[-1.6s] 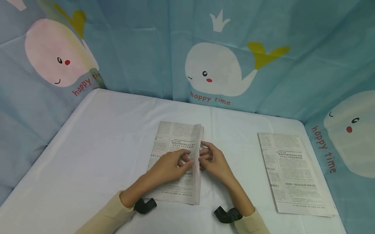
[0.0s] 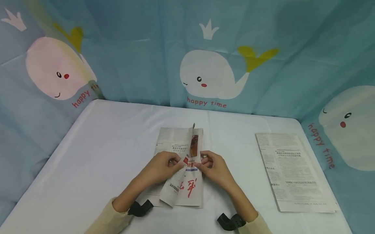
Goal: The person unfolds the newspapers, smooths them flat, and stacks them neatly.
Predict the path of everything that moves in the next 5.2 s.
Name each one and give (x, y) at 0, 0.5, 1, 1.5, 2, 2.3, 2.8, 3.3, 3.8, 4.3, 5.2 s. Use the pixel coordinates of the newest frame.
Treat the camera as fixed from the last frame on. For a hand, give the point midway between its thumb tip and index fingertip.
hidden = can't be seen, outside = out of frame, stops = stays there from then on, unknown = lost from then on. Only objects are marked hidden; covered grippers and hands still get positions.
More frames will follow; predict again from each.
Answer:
newspaper with red masthead: (179, 166) (177, 170) (177, 189) (187, 198) (186, 197) (187, 197) (187, 198) (189, 190) (192, 171) (192, 167) (193, 167)
left hand: (178, 169) (146, 171) (121, 188) (128, 195) (125, 198) (126, 200) (129, 192) (123, 176) (130, 160) (140, 142) (145, 134)
right hand: (194, 161) (211, 168) (227, 183) (237, 201) (237, 203) (239, 202) (243, 199) (249, 186) (249, 165) (241, 142) (236, 139)

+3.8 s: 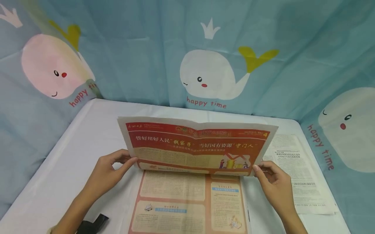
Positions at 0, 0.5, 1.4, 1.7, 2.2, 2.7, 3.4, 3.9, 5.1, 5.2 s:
left hand: (132, 162) (142, 143) (147, 135) (149, 139) (148, 144) (147, 154) (148, 158) (147, 158) (147, 168) (147, 167)
right hand: (252, 169) (244, 145) (239, 142) (239, 144) (238, 147) (238, 148) (237, 151) (236, 147) (159, 168) (160, 168)

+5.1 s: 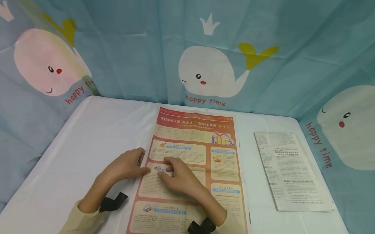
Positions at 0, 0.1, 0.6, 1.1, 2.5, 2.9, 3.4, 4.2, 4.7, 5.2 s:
newspaper with red masthead: (192, 169) (192, 169) (194, 170) (197, 170) (194, 170) (189, 170) (180, 169) (180, 171) (186, 171) (184, 170)
left hand: (143, 167) (144, 165) (145, 165) (150, 167) (153, 165) (149, 165) (136, 164) (114, 164) (98, 162) (75, 158)
right hand: (156, 167) (157, 166) (151, 169) (152, 165) (163, 161) (170, 160) (196, 155) (234, 153) (253, 151) (266, 153)

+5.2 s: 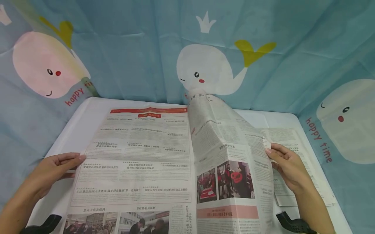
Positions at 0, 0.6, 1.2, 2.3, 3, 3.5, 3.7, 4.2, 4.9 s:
newspaper with red masthead: (185, 169) (170, 165) (163, 164) stops
left hand: (75, 159) (53, 155) (48, 156) (51, 158) (52, 158) (64, 147) (79, 143) (102, 136) (132, 137)
right hand: (266, 150) (273, 157) (260, 164) (262, 167) (262, 166) (269, 161) (273, 157) (282, 145) (299, 150)

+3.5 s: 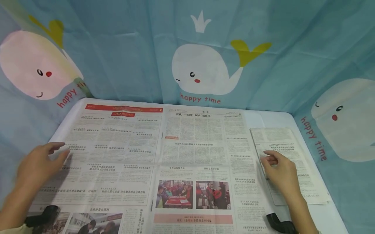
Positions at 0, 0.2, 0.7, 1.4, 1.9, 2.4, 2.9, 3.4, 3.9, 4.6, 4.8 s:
newspaper with red masthead: (285, 164) (285, 164) (285, 164) (285, 164) (284, 166) (273, 167) (272, 167) (265, 166) (249, 165) (230, 161) (223, 164)
left hand: (55, 150) (71, 145) (94, 137) (125, 137) (129, 140) (133, 140) (133, 141) (136, 145) (137, 145) (148, 150) (156, 151)
right hand: (261, 157) (266, 153) (274, 141) (290, 145) (299, 155) (295, 156) (289, 157) (277, 151) (261, 150) (244, 146) (238, 144)

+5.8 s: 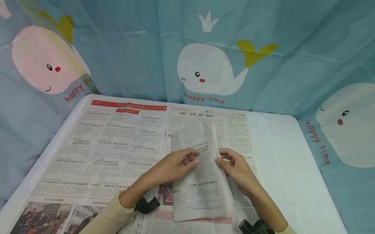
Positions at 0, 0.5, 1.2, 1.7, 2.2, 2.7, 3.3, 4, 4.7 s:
newspaper with red masthead: (200, 171) (193, 178) (193, 181) (188, 181) (184, 183) (190, 187) (190, 189) (191, 190) (194, 191)
left hand: (197, 160) (198, 158) (184, 160) (159, 165) (135, 162) (137, 166) (136, 167) (135, 173) (140, 175)
right hand: (210, 158) (199, 164) (200, 167) (213, 172) (230, 179) (240, 179) (243, 180) (240, 184) (246, 188)

